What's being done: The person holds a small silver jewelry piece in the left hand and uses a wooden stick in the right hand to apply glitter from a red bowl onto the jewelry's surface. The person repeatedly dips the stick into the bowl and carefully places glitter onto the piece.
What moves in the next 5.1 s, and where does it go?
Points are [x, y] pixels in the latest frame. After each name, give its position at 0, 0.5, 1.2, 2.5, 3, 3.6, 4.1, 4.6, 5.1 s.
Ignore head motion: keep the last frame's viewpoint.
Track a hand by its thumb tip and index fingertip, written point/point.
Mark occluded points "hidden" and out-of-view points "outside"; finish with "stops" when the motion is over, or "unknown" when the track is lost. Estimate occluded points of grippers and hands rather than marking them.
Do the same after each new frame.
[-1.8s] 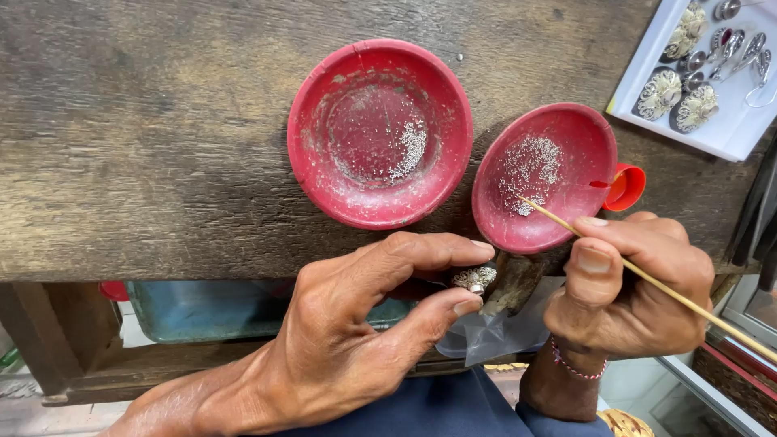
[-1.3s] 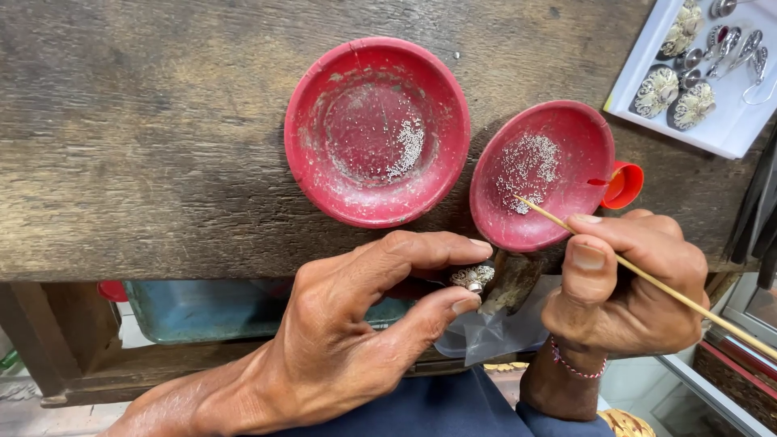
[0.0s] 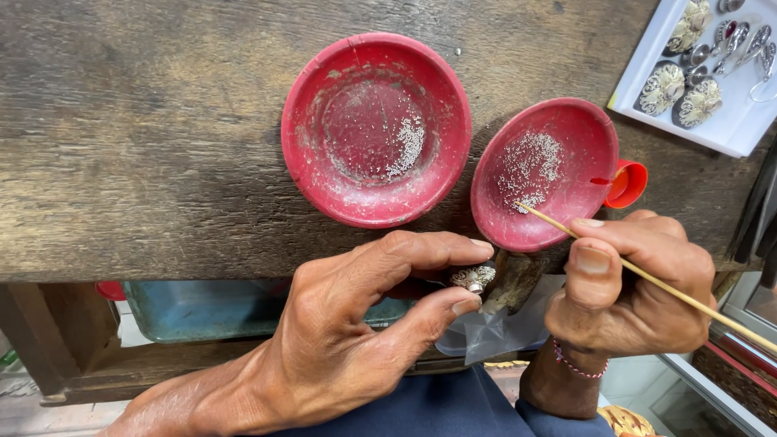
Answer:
thin wooden stick: [649, 278] [652, 278] [642, 314] [635, 314] [632, 311] [628, 308] [629, 307] [626, 309] [633, 329]
right hand: [594, 237]/[584, 223] [593, 236]/[587, 224] [617, 298]/[599, 274] [584, 289]/[568, 277] [578, 286]/[561, 273] [576, 281]/[562, 272] [586, 294]/[567, 271] [587, 298]/[566, 272] [589, 311]/[579, 288]

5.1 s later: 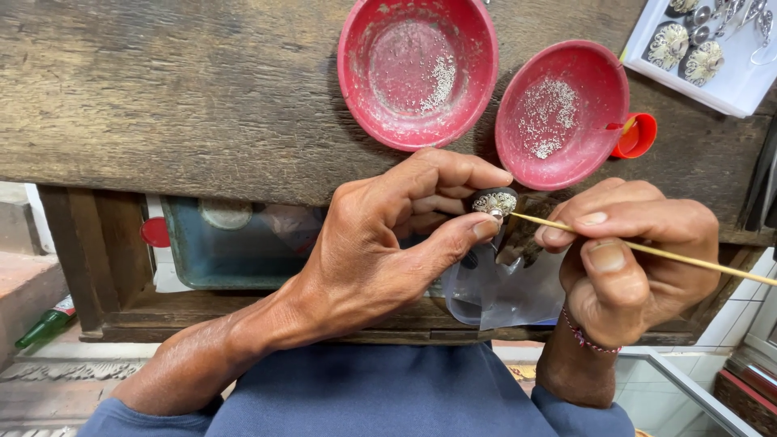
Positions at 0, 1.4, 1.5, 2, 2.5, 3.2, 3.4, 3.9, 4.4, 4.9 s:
thin wooden stick: [643, 249] [635, 232] [635, 231] [637, 235] stops
right hand: [603, 235]/[593, 218] [597, 217]/[580, 209] [598, 216]/[581, 208] [597, 217]/[581, 209] [596, 219]/[580, 210] [600, 220]/[583, 212] [596, 221]/[580, 212] [595, 220]/[577, 211] [598, 221]/[581, 213] [594, 220]/[572, 212]

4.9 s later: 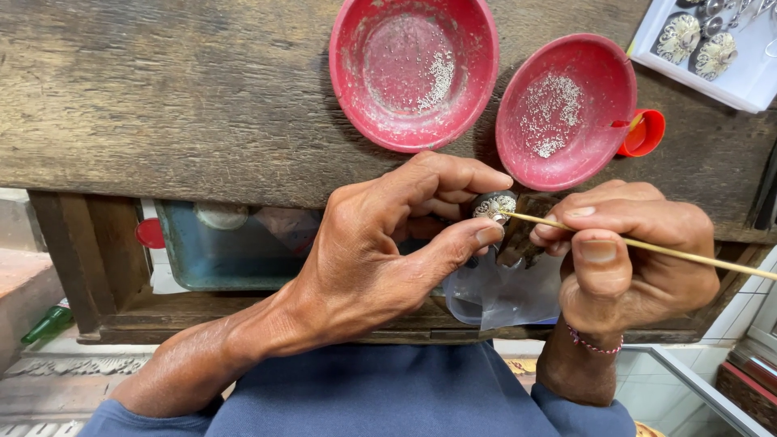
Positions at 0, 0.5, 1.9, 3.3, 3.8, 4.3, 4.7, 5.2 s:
thin wooden stick: [641, 244] [639, 242] [636, 240] outside outside [772, 218] [658, 295] [656, 296]
right hand: [596, 223]/[573, 214] [606, 225]/[572, 216] [606, 222]/[580, 215] [732, 146]/[712, 159] [733, 145]/[713, 155] [750, 173]/[718, 177] [612, 263]/[591, 233] [595, 256]/[591, 239]

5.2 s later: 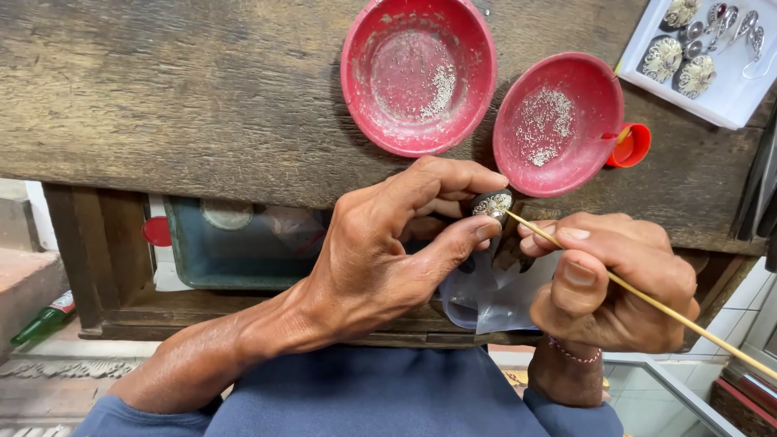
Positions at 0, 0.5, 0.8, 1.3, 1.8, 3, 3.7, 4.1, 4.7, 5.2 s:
thin wooden stick: [642, 295] [638, 295] [639, 296] [673, 299] [670, 237] [662, 235] [642, 249] [639, 248] stops
right hand: [586, 257]/[583, 242] [578, 255]/[574, 239] [577, 255]/[573, 240] [603, 258]/[590, 239] [618, 191]/[598, 201] [606, 195]/[599, 194] [620, 229]/[602, 227] [604, 228]/[589, 223] [601, 227]/[587, 222] [601, 224]/[583, 222]

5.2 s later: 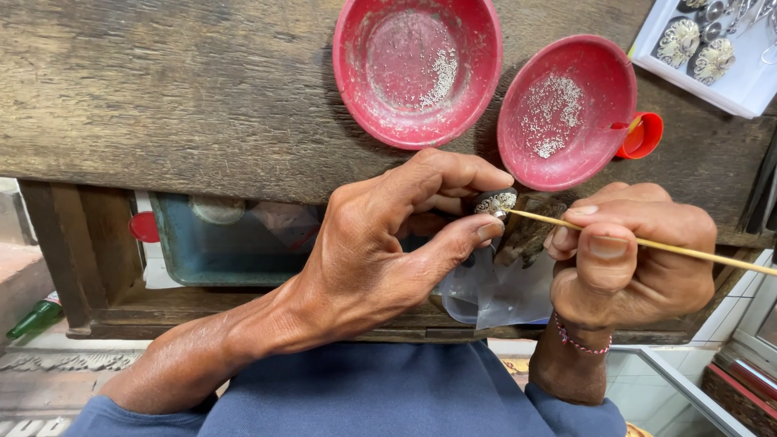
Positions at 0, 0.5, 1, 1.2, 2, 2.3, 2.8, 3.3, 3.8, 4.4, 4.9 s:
thin wooden stick: [643, 242] [645, 245] [655, 248] [658, 248] [688, 244] [696, 216] [711, 213] outside outside [734, 212] [663, 279]
right hand: [608, 219]/[587, 215] [613, 223]/[587, 220] [624, 223]/[607, 214] [635, 225]/[613, 215] [659, 210]/[660, 186] [673, 193]/[675, 171] [702, 194]/[693, 191] [737, 158]/[717, 168] [719, 148]/[710, 155] [750, 207]/[722, 194] [629, 254]/[635, 239]

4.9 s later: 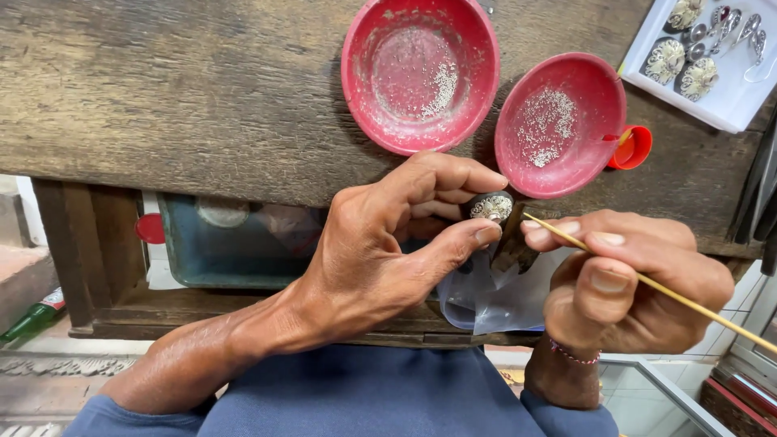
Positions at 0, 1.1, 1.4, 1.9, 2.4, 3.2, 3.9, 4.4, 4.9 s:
thin wooden stick: [651, 283] [631, 282] [631, 286] [630, 286] [630, 283] [681, 226] [660, 222] [656, 221] [654, 219]
right hand: [618, 258]/[624, 245] [576, 252]/[569, 236] [575, 254]/[552, 235] [575, 255]/[552, 239] [569, 251]/[555, 236] [640, 188]/[632, 185] [609, 183]/[602, 189] [605, 185]/[598, 188] [603, 182]/[595, 188]

